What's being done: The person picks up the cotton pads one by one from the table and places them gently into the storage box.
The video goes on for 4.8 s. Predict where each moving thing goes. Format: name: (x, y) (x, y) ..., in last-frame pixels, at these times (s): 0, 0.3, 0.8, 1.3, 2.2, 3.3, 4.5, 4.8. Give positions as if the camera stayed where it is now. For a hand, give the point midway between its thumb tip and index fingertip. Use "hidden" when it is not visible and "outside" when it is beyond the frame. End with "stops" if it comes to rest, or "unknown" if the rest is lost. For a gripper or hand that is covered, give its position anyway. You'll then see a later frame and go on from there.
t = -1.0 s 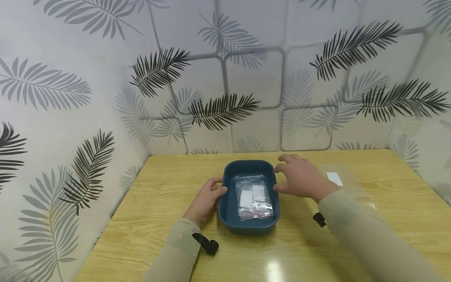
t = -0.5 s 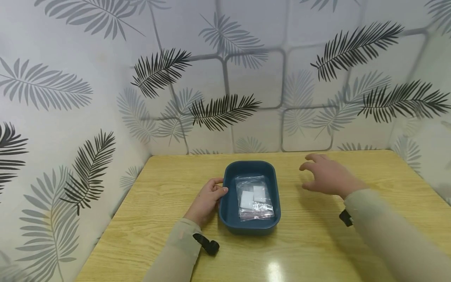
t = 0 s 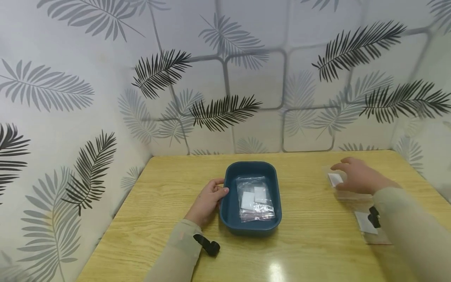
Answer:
clear zip bag with white cotton pad: (340, 182) (340, 182) (338, 181) (339, 183) (336, 196) (305, 189) (249, 187) (249, 187)
right hand: (326, 176) (330, 179) (327, 178) (326, 180) (325, 192) (295, 182) (243, 181) (243, 180)

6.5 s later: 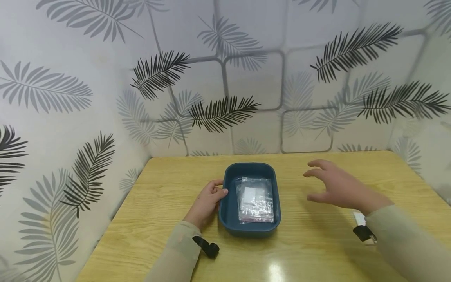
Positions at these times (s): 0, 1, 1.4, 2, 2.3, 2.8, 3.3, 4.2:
clear zip bag with white cotton pad: (362, 222) (362, 222) (368, 224) (359, 215) (348, 211) (326, 204) (297, 188) (257, 184)
right hand: (300, 183) (352, 218) (351, 219) (344, 213) (334, 209) (317, 200) (292, 187) (255, 180)

